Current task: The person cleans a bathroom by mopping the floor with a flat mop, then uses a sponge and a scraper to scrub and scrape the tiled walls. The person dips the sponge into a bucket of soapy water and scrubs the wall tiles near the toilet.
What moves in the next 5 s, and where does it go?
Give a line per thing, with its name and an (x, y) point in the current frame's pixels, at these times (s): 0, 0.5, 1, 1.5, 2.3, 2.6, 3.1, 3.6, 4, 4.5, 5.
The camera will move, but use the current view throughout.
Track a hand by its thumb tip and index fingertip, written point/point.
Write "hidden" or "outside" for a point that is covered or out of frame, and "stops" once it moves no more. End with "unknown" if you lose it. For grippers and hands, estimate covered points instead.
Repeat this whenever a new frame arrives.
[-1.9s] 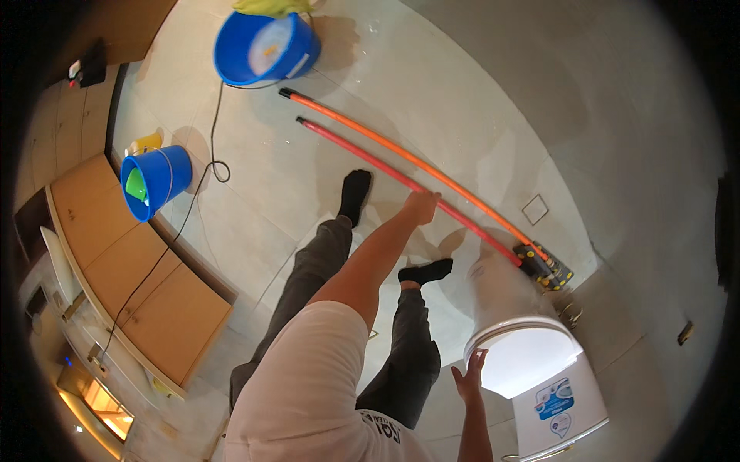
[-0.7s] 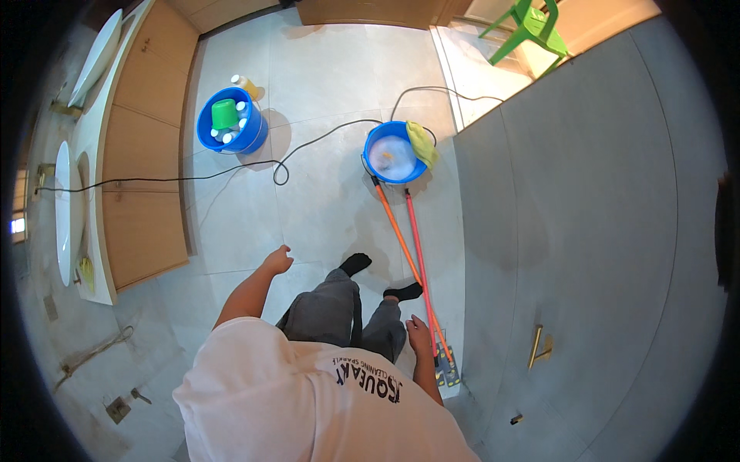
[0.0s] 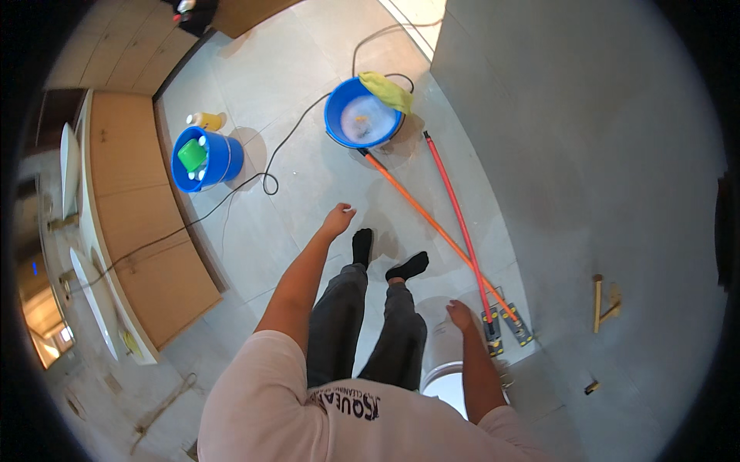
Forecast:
flat mop with red handle: (467, 240) (467, 240) (478, 228) (483, 212) (507, 290) stops
flat mop with orange handle: (442, 231) (442, 231) (441, 233) (509, 257) stops
blue bucket of soapy water with cloth on rim: (364, 113) (364, 113) (364, 113) (364, 113) (416, 156) (464, 202) (473, 218) (473, 218) (473, 219) (466, 217) (477, 199)
dark green scouring sponge: hidden hidden hidden hidden hidden hidden hidden hidden (472, 211) (482, 224) (527, 340)
left hand: (354, 211)/(347, 206) (398, 199)/(393, 206) (426, 208)/(425, 211) (465, 182)/(464, 178) (427, 196)/(425, 191) (449, 241)/(449, 237) (448, 253)/(448, 248) (448, 252)/(449, 247) (454, 258)/(455, 251) (461, 264)/(465, 259) (546, 339)/(563, 337)
right hand: (445, 307)/(449, 302) (466, 238)/(480, 226) (477, 242)/(478, 235) (483, 232)/(489, 217) (452, 166)/(461, 158) (454, 198)/(456, 194) (443, 220)/(449, 217) (447, 217)/(450, 210) (465, 212)/(471, 207) (480, 223)/(478, 227) (528, 351)/(530, 350)

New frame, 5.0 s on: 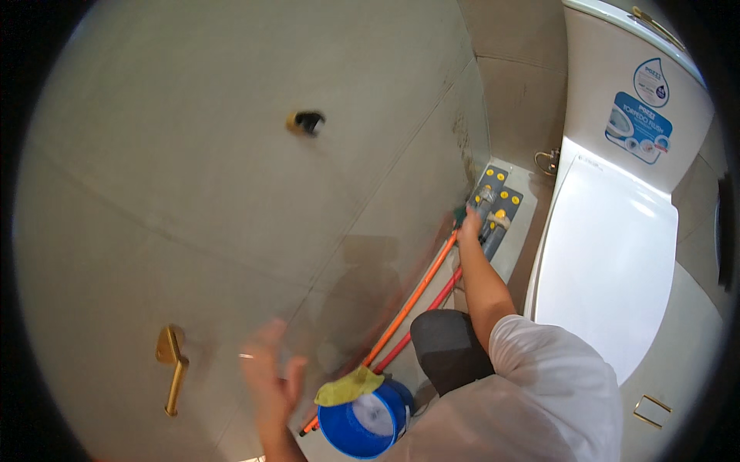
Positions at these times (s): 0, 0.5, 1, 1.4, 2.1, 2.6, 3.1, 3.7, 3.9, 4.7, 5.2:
dark green scouring sponge: (460, 215) (459, 124) (461, 95) (453, 77) (456, 151) (459, 155) (461, 157) (472, 181) (438, 127) (440, 110) (429, 86)
left hand: (308, 362)/(284, 331) (288, 149)/(295, 90) (286, 153)/(279, 125) (291, 158)/(270, 128) (289, 153)/(266, 125) (294, 147)/(280, 112) (294, 148)/(284, 108) (302, 141)/(289, 107) (296, 149)/(282, 115) (297, 150)/(280, 122) (294, 155)/(278, 128)
right hand: (471, 198)/(468, 196) (438, 120)/(450, 114) (438, 97)/(454, 89) (442, 90)/(449, 75) (449, 157)/(460, 149) (455, 161)/(464, 156) (459, 163)/(468, 157) (468, 182)/(474, 181) (438, 138)/(448, 129) (437, 125)/(448, 112) (430, 101)/(441, 87)

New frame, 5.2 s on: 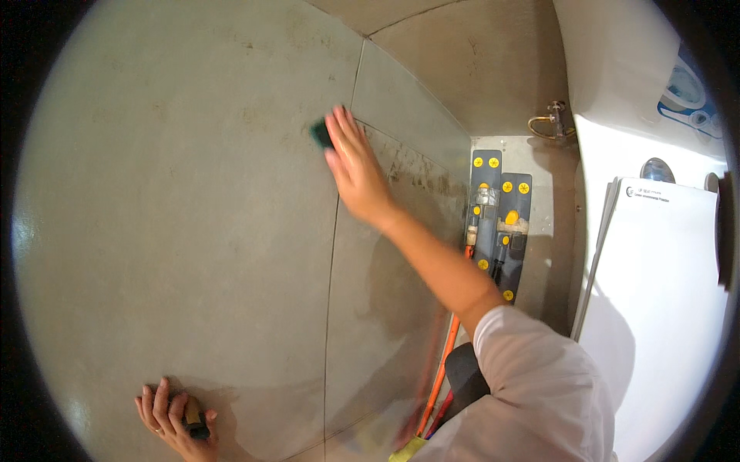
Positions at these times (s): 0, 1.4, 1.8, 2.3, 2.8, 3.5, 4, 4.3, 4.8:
dark green scouring sponge: (324, 132) (220, 163) (185, 180) (230, 99) (252, 43) (231, 83) (157, 69) (457, 153) (454, 176)
right hand: (338, 153)/(343, 119) (248, 163)/(225, 132) (217, 164)/(196, 130) (254, 92)/(246, 64) (254, 70)/(249, 44) (246, 101)/(234, 76) (174, 82)/(178, 47) (445, 152)/(450, 146) (447, 183)/(453, 171)

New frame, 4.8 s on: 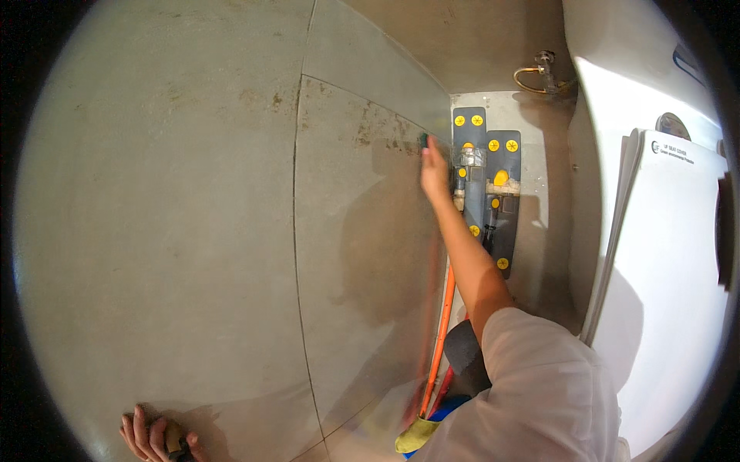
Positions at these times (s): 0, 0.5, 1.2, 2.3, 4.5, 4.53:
dark green scouring sponge: (424, 142) (430, 155) (385, 159) (424, 159) hidden hidden
left hand: (194, 434)/(156, 420) (194, 433)/(155, 417) (185, 430)/(151, 416) (180, 421)/(155, 412) (483, 426)/(479, 418) (487, 431)/(485, 424)
right hand: (417, 150)/(423, 137) (420, 160)/(429, 146) (389, 171)/(393, 153) (423, 176)/(426, 163) outside/(415, 459) outside/(417, 456)

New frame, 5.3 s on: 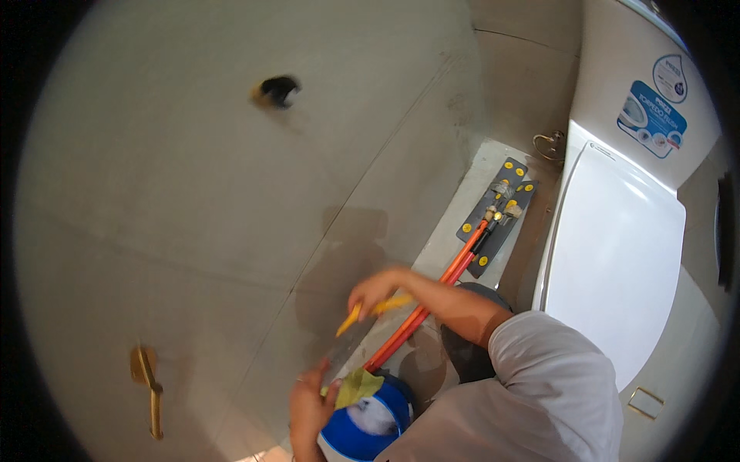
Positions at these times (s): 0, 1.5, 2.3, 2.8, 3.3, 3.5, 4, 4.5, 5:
yellow scraper: (372, 310) (451, 154) (458, 173) (466, 173) (451, 196) (470, 182) (452, 210) (454, 211) (463, 197)
left hand: (339, 385)/(323, 362) (242, 117)/(224, 87) (270, 124)/(230, 89) (276, 125)/(241, 86) (271, 124)/(238, 88) (277, 122)/(241, 89) (278, 129)/(243, 93) (281, 126)/(244, 99) (286, 131)/(248, 101)
right hand: (361, 321)/(355, 317) (453, 143)/(456, 134) (460, 161)/(459, 156) (467, 161)/(468, 158) (452, 184)/(453, 180) (472, 175)/(471, 172) (457, 199)/(455, 195) (460, 199)/(457, 196) (470, 186)/(466, 186)

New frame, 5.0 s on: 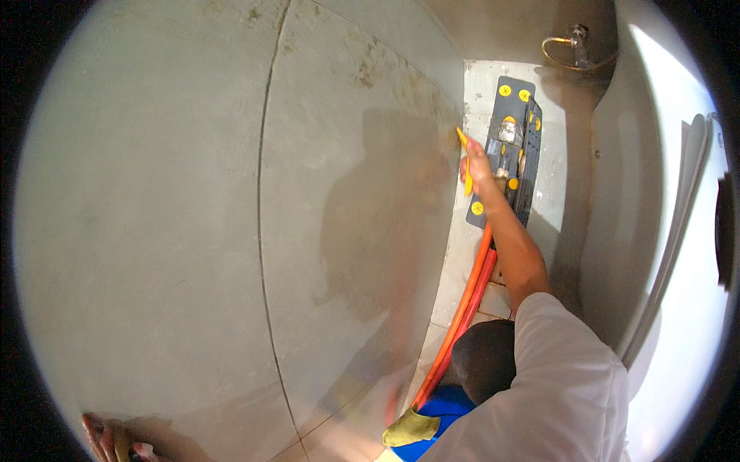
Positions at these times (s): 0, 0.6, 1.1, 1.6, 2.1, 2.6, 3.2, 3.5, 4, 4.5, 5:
yellow scraper: (466, 159) (469, 140) (450, 168) (446, 132) (351, 50) (384, 75) (398, 66) (437, 97) (335, 33) (362, 46) (336, 37)
left hand: (155, 452)/(113, 431) (148, 448)/(111, 430) (148, 444)/(114, 428) (129, 434)/(100, 422) (131, 427)/(102, 415) stops
right hand: (469, 142)/(462, 139) (471, 123)/(465, 118) (448, 149)/(446, 139) (443, 135)/(432, 120) (369, 79)/(356, 61) (389, 83)/(376, 69) (399, 74)/(385, 58) (421, 97)/(408, 84) (337, 45)/(320, 31) (361, 56)/(340, 42) (343, 52)/(320, 35)

